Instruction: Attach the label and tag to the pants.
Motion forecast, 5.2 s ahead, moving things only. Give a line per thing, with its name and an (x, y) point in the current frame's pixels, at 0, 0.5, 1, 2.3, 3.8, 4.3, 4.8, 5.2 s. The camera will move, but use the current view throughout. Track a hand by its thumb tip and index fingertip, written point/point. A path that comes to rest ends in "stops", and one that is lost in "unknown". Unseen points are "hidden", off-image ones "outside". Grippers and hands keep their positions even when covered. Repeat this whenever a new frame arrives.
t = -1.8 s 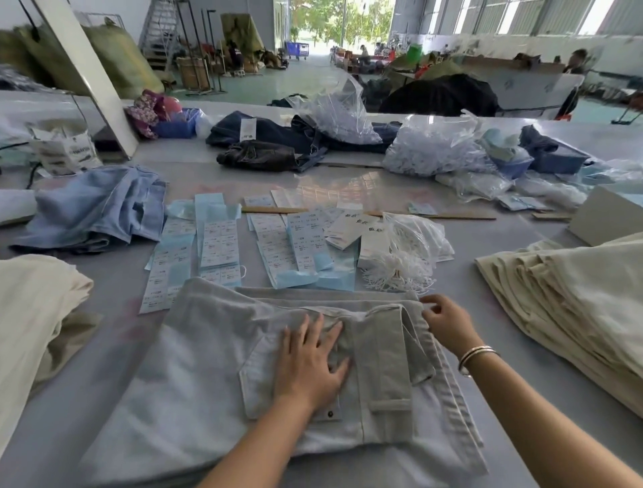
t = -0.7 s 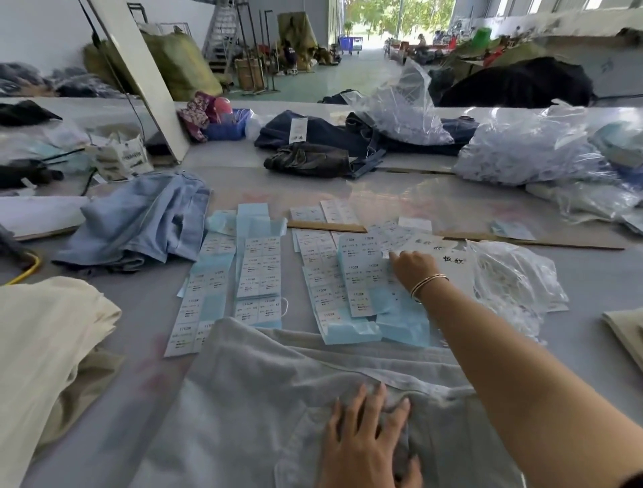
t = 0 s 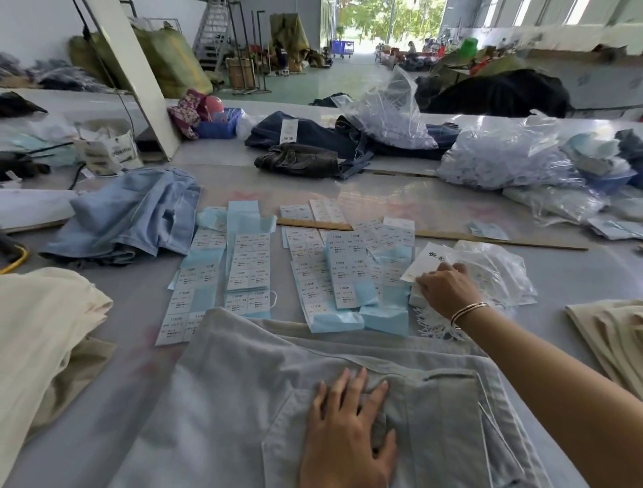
white hang tag: (427, 263) (432, 266) (332, 332) (295, 340) (340, 344) (322, 334) (326, 423) (327, 422)
blue sticker sheet: (351, 269) (351, 269) (351, 269) (352, 270) (345, 283) (332, 266) stops
small white sticker label: hidden hidden hidden hidden (352, 289) (427, 300) (330, 398) (329, 403)
left hand: (402, 460)/(390, 406) (402, 453)/(391, 404) (341, 318)/(352, 330) (303, 322)/(306, 304) (339, 334)/(336, 326) (315, 324)/(325, 329) (312, 378)/(345, 385) (330, 384)/(344, 387)
right hand: (421, 277)/(421, 283) (424, 285)/(434, 290) (343, 383)/(340, 381) (349, 297)/(355, 300) (361, 279)/(360, 286) (440, 308)/(429, 307) (339, 417)/(336, 400) (324, 430)/(325, 415)

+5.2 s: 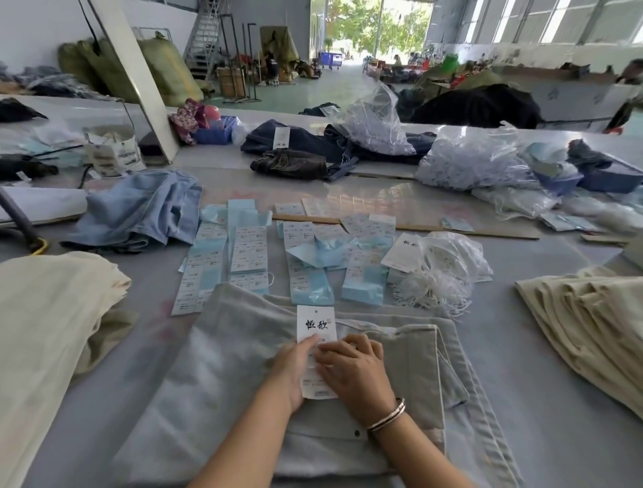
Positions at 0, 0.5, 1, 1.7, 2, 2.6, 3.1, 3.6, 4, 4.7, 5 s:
white hang tag: (318, 352) (329, 354) (341, 360) (346, 362) (347, 362) (347, 362) (347, 362) (348, 363) (349, 362) (335, 364) (332, 373)
small white sticker label: (320, 350) (331, 352) (343, 357) (347, 359) (347, 360) (348, 360) (348, 360) (349, 361) (350, 360) (337, 362) (336, 369)
white tag string: hidden hidden hidden hidden hidden hidden hidden hidden (429, 269) (378, 321) (370, 343)
left hand: (320, 337)/(331, 339) (321, 332)/(333, 345) (335, 341)/(336, 343) (338, 344)/(341, 352) (338, 344)/(339, 352) (338, 342)/(340, 350) (339, 344)/(340, 347) (339, 343)/(341, 346) (341, 343)/(342, 345) (328, 353)/(334, 338) (337, 322)/(336, 345)
right hand: (316, 369)/(316, 359) (399, 306)/(392, 296) (431, 273)/(432, 279) (445, 254)/(440, 254) (447, 248)/(438, 247) (433, 264)/(453, 264) (438, 271)/(438, 273) (439, 255)/(435, 268) (432, 260)/(427, 263) (374, 309)/(372, 310) (381, 332)/(388, 336)

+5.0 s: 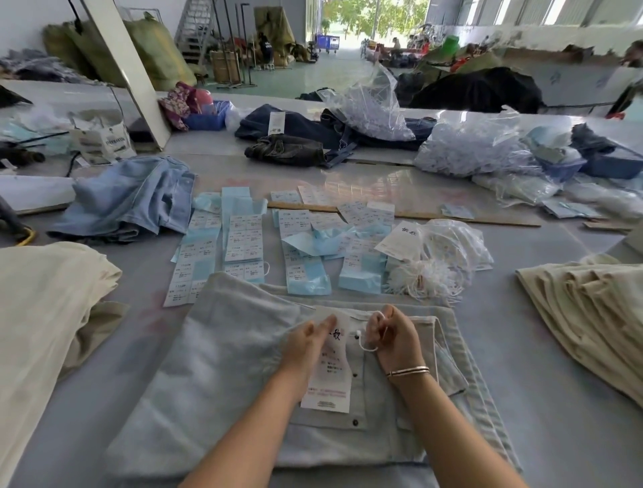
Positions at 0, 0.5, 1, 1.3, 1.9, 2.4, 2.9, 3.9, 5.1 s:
white hang tag: (330, 364) (330, 366) (330, 368) (329, 368) (336, 368) (339, 371) (343, 369) (374, 372) (378, 379)
small white sticker label: (334, 360) (333, 364) (333, 367) (332, 366) (337, 367) (339, 367) (346, 366) (368, 372) (379, 378)
white tag string: (368, 334) (350, 319) (343, 319) (344, 319) (337, 319) (334, 319) (371, 318) (422, 316) (420, 315)
left hand: (335, 313)/(334, 336) (342, 319)/(342, 332) (340, 321)/(340, 334) (339, 321)/(341, 333) (334, 321)/(316, 309) (330, 325)/(332, 320) (358, 311)/(357, 315) (410, 310)/(415, 311) (410, 315)/(412, 318)
right hand: (379, 322)/(387, 327) (354, 320)/(349, 325) (341, 322)/(337, 324) (343, 323)/(338, 325) (339, 325)/(333, 323) (338, 323)/(329, 316) (387, 319)/(386, 303) (414, 329)/(412, 345) (411, 319)/(410, 327)

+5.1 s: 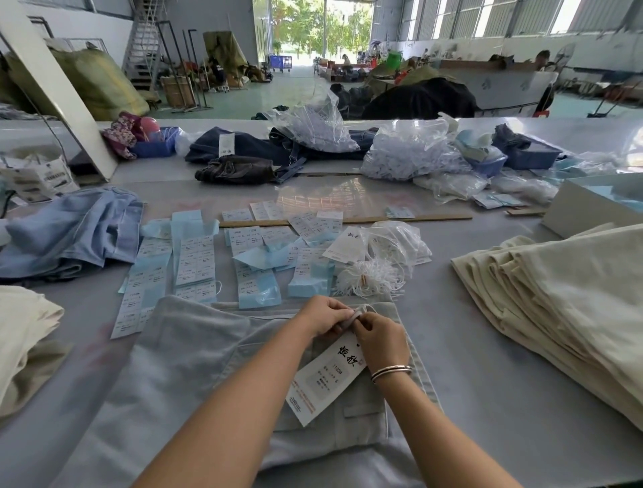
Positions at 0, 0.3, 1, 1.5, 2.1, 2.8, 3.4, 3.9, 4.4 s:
white hang tag: (327, 377) (329, 376) (365, 371) (353, 379) (353, 386) (354, 387) (353, 387) (351, 392) (352, 383)
small white sticker label: (328, 376) (330, 375) (365, 366) (356, 378) (358, 381) (359, 383) (357, 383) (354, 388) (356, 380)
white tag string: (360, 311) (353, 312) (363, 309) (347, 320) (337, 324) (340, 326) (338, 326) (335, 327) (338, 320)
left hand: (352, 313)/(353, 315) (346, 305)/(348, 312) (352, 300)/(358, 305) (336, 330)/(340, 332) (329, 323)/(332, 325) (335, 328)/(340, 332) (333, 327)/(336, 332) (332, 328)/(337, 329) (288, 337)/(292, 320)
right hand: (352, 316)/(353, 324) (353, 319)/(353, 324) (379, 313)/(375, 303) (357, 315)/(354, 303) (345, 327)/(342, 317) (346, 328)/(342, 319) (343, 327)/(341, 316) (339, 330)/(335, 321) (360, 322)/(357, 316)

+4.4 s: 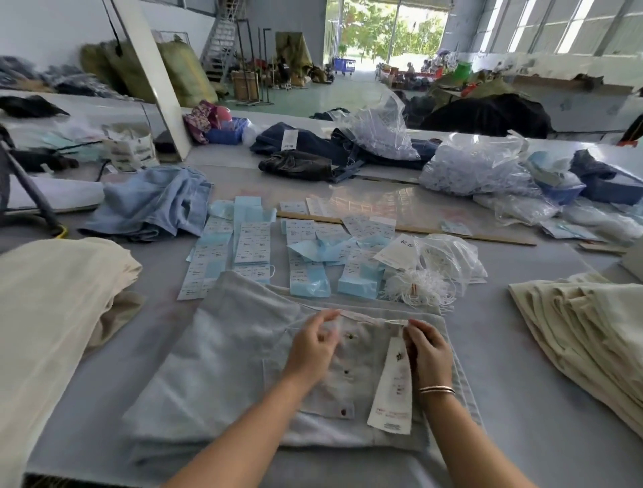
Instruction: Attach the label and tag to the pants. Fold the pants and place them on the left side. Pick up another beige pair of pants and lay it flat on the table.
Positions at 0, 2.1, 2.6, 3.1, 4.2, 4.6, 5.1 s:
beige pants: (52, 312) outside outside outside (321, 367) (314, 365) (305, 367)
left hand: (337, 329)/(343, 313) (70, 262)/(92, 227) (80, 253)/(92, 229) (40, 179)/(20, 150) (273, 334)/(254, 298) (319, 357)/(305, 322) (292, 338)/(316, 351)

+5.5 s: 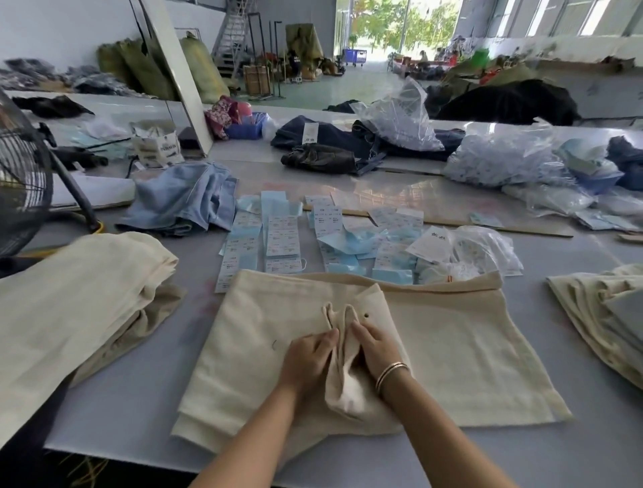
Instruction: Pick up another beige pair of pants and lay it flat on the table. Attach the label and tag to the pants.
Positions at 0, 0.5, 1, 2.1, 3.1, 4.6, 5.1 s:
white hang tag: hidden hidden hidden hidden hidden (431, 235) (301, 298)
left hand: (333, 330)/(340, 348) (329, 338)/(331, 358) (330, 347)/(333, 358) (336, 314)/(356, 335) (367, 337)/(392, 341) (368, 349)/(364, 324) (293, 293)/(301, 297)
right hand: (350, 323)/(341, 334) (361, 324)/(348, 324) (356, 337)/(348, 330) (368, 339)/(364, 325) (407, 329)/(387, 328) (428, 234)/(431, 242) (317, 345)/(315, 335)

